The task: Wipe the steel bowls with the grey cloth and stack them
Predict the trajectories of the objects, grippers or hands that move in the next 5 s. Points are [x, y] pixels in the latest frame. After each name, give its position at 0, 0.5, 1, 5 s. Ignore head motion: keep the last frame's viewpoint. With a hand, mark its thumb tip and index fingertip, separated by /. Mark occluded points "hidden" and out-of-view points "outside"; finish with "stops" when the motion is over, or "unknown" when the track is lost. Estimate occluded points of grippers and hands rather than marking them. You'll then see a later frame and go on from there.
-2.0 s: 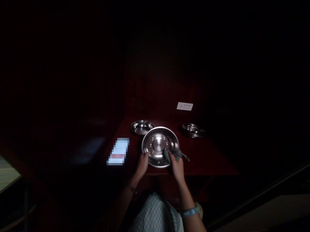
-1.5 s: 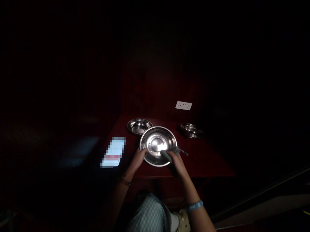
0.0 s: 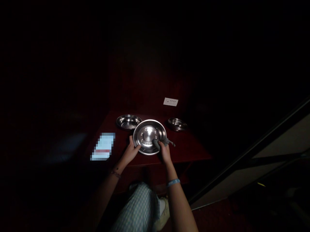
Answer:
left hand: [140, 143]/[137, 136] [140, 142]/[137, 135] [140, 141]/[136, 133] [137, 141]/[132, 131]

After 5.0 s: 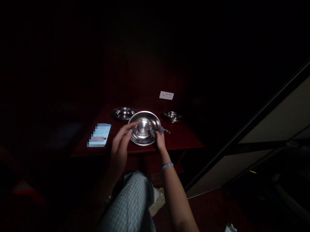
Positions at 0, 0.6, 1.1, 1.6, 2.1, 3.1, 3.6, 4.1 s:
left hand: [132, 128]/[128, 118] [137, 130]/[135, 127] [134, 132]/[134, 127] [138, 130]/[136, 125] [142, 134]/[140, 128] [139, 134]/[138, 130] [138, 135]/[139, 134] [138, 135]/[140, 134]

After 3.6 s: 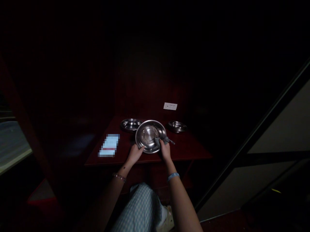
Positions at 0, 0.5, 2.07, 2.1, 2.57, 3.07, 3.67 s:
steel bowl: [151, 136] [151, 136] [150, 141] [150, 141] [146, 151] [147, 145] [147, 145]
grey cloth: [163, 140] [163, 141] [169, 143] [169, 143] [159, 158] [164, 155] [169, 152]
left hand: [144, 145]/[145, 144] [143, 145]/[146, 144] [141, 140]/[140, 137] [141, 140]/[140, 137] [137, 137]/[140, 141] [132, 136]/[134, 137] [132, 136]/[135, 141]

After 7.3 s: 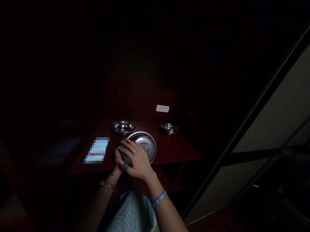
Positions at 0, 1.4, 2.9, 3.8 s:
steel bowl: [141, 148] [140, 149] [135, 142] [147, 135]
grey cloth: [126, 155] [134, 148] [136, 145] [156, 143]
left hand: [125, 145]/[125, 150] [127, 140]/[127, 148] [129, 140]/[130, 145] [131, 140]/[128, 136]
right hand: [121, 161]/[119, 148] [125, 161]/[123, 147] [139, 158]/[139, 144] [157, 140]/[159, 137]

